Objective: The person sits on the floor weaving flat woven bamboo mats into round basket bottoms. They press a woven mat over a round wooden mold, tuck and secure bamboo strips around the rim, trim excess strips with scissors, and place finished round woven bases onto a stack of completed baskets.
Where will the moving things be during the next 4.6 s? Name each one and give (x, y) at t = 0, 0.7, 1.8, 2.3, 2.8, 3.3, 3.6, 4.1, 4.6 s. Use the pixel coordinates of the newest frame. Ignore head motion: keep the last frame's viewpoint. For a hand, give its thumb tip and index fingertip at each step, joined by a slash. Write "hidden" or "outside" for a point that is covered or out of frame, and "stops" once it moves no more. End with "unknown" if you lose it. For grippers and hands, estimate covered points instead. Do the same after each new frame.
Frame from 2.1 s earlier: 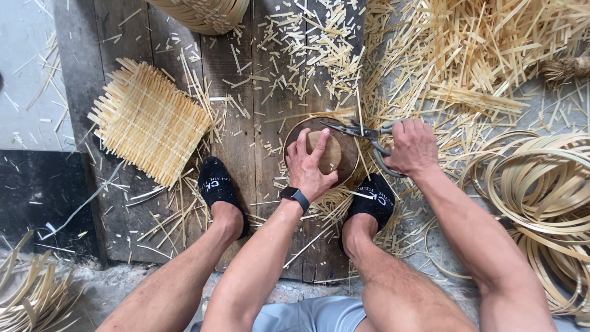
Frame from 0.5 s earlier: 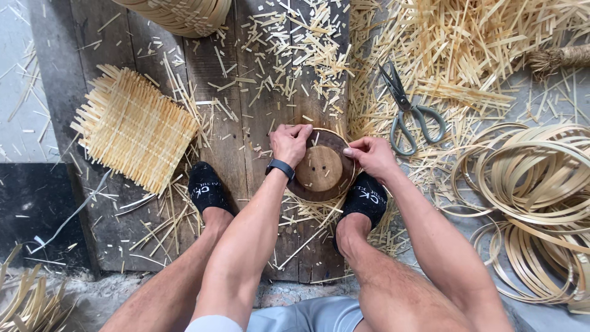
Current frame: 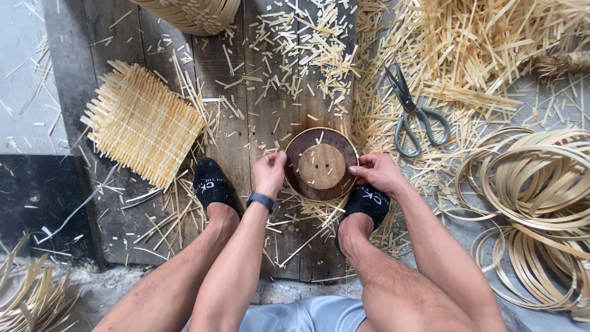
round wooden mold: (322, 164) (318, 152) (343, 153) (387, 158) (385, 166) (393, 172) (377, 174) (306, 150) (305, 160)
round woven basket base: (322, 128) (318, 114) (324, 141) (286, 136) outside outside outside outside outside
left hand: (283, 150)/(279, 148) (302, 177)/(303, 177) (298, 148)/(300, 133) (297, 151)/(282, 133) (216, 53)/(229, 38) outside outside (275, 120)/(283, 135) (174, 51)/(186, 73)
right hand: (351, 169)/(353, 167) (350, 166)/(348, 167) (353, 159)/(352, 145) (414, 164)/(393, 157) (414, 171)/(396, 165) (423, 176)/(405, 173) (414, 176)/(392, 172) (334, 155)/(328, 150) (396, 87)/(391, 89)

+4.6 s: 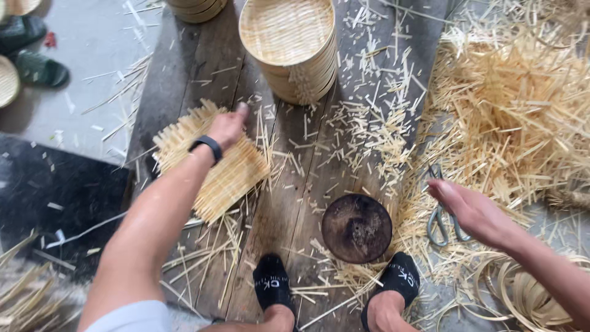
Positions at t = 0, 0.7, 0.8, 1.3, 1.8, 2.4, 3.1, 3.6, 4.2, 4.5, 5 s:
stack of woven baskets: (295, 65) (297, 50) (294, 51) (271, 58) (269, 59) (272, 60) (272, 58) (275, 68) stops
woven bamboo mat: (214, 164) (214, 164) (214, 164) (214, 164) (214, 164) (214, 164) (214, 164) (210, 158) (204, 138) (359, 202) (344, 213)
left hand: (249, 100)/(245, 117) (248, 63)/(274, 64) (243, 62)/(268, 64) (226, 60)/(250, 59) (205, 51)/(232, 43) (214, 45)/(241, 37) (211, 34)/(236, 27) (258, 157)/(241, 120) (205, 153)/(202, 160) (338, 221)/(348, 216) (311, 206)/(302, 197)
right hand: (445, 184)/(431, 182) (357, 52)/(340, 57) (353, 55)/(338, 56) (329, 57)/(314, 57) (344, 32)/(336, 33) (333, 44)/(319, 39) (332, 24)/(307, 17) (387, 93)/(380, 95) (505, 284)/(493, 279) (424, 223)/(402, 222) (369, 227)/(374, 226)

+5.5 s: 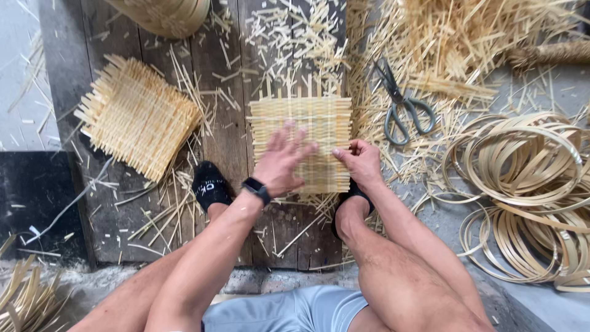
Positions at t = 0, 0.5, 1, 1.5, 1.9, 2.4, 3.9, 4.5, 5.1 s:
bamboo rim hoop: hidden hidden (505, 151) (470, 140) (412, 161) (392, 196) (343, 153) (346, 143) (314, 126)
left hand: (297, 175)/(307, 138) (290, 183)/(307, 151) (299, 151)/(297, 117) (363, 122)/(368, 136) (361, 138)/(368, 121) (375, 198)/(385, 184) (289, 96)/(283, 127) (277, 100)/(293, 122) (258, 112)/(267, 111)
right hand: (335, 152)/(341, 150) (359, 149)/(366, 144) (541, 163)/(555, 162) (467, 187)/(475, 176) (410, 201)/(406, 185) (410, 214)/(410, 202) (417, 108)/(398, 133) (424, 100)/(412, 129) (368, 122)/(368, 115)

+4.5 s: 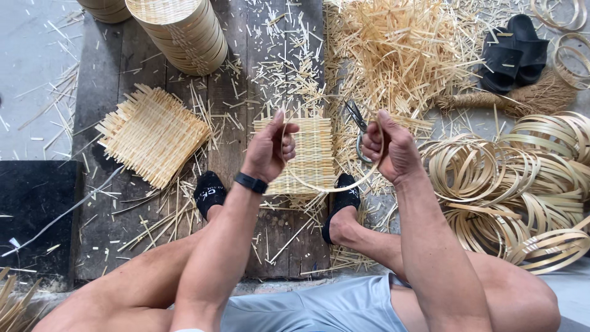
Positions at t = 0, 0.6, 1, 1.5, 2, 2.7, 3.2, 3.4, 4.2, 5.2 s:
woven bamboo mat: (295, 154) (295, 154) (295, 154) (295, 154) (295, 154) (295, 154) (295, 148) (298, 149) (299, 171) (297, 138)
bamboo rim hoop: (332, 145) (304, 141) (295, 165) (296, 165) (292, 164) (287, 165) (296, 165) (298, 166) (299, 179) (297, 163)
left hand: (279, 113)/(291, 130) (260, 129)/(266, 129) (263, 163)/(260, 158) (267, 165)/(263, 161) (262, 161)/(260, 155) (260, 161)/(254, 158) (285, 142)/(285, 134) (292, 143)/(293, 138) (295, 147)/(294, 149) (288, 186)/(288, 175)
right hand: (384, 111)/(378, 133) (346, 138)/(345, 134) (324, 157)/(327, 154) (327, 158)/(330, 155) (322, 158)/(324, 155) (313, 156)/(317, 153) (278, 202)/(279, 158) (278, 201)/(280, 166) (305, 143)/(309, 157) (364, 158)/(378, 148)

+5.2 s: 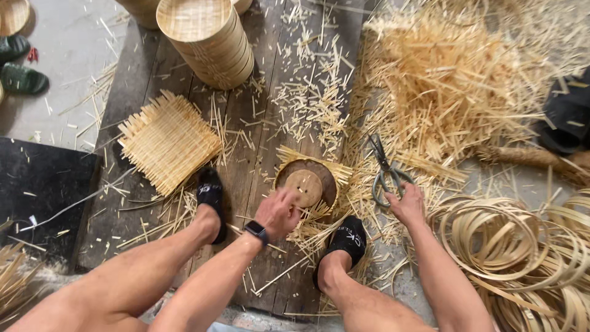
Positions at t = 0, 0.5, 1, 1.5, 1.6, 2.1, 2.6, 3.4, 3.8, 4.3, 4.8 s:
grey-handled scissors: (385, 169) (389, 198) (356, 200) (360, 197) (361, 196) (358, 195) (352, 194) (347, 190) (346, 187) (346, 189) (355, 194)
round wooden mold: (306, 186) (312, 194) (311, 195) (309, 198) (309, 198) (307, 196) (310, 198) (307, 196) stops
bamboo rim hoop: (307, 188) (312, 195) (311, 197) (309, 199) (309, 199) (307, 197) (310, 199) (307, 197) stops
left hand: (293, 210)/(296, 199) (323, 213)/(315, 172) (327, 211)/(308, 176) (314, 220)/(318, 180) (312, 222)/(320, 183) (326, 216)/(300, 176) (324, 217)/(304, 172) (322, 217)/(301, 172) (321, 219)/(310, 174) (299, 230)/(321, 187) (307, 223)/(314, 182)
right hand: (383, 193)/(401, 184) (381, 218)/(391, 213) (367, 217)/(378, 208) (375, 202)/(381, 202) (374, 206)/(383, 200) (365, 213)/(381, 200) (363, 208)/(378, 200) (357, 206)/(373, 194) (352, 202)/(371, 187) (363, 203)/(370, 195) (369, 202)/(378, 202)

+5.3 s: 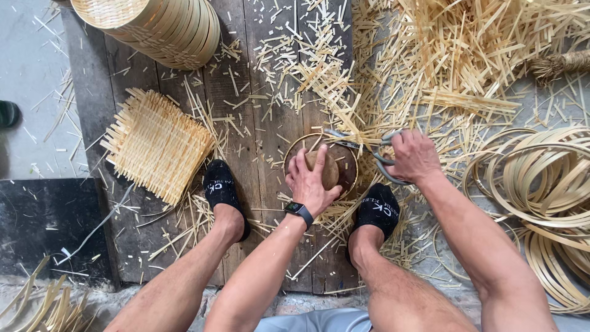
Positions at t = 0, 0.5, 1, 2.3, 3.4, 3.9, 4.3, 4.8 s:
grey-handled scissors: (372, 145) (362, 145) (377, 153) (404, 122) (419, 112) stops
round wooden mold: (321, 169) (321, 172) (322, 176) (324, 183) (328, 185) (326, 170) (326, 158) (339, 165)
bamboo rim hoop: (321, 169) (321, 172) (322, 176) (324, 183) (328, 185) (326, 172) (326, 160) (325, 153)
left hand: (338, 192)/(324, 145) (318, 201)/(338, 162) (306, 204)/(345, 174) (342, 180)/(343, 164) (299, 175)/(297, 174) (296, 170)/(299, 171) (311, 182)/(306, 179) (321, 164)/(308, 146)
right hand: (387, 157)/(401, 145) (377, 160)/(395, 145) (400, 157)/(406, 155) (409, 147)/(428, 140) (357, 176)/(357, 175) (359, 166)/(355, 165) (352, 170)/(350, 170) (336, 168)/(340, 151)

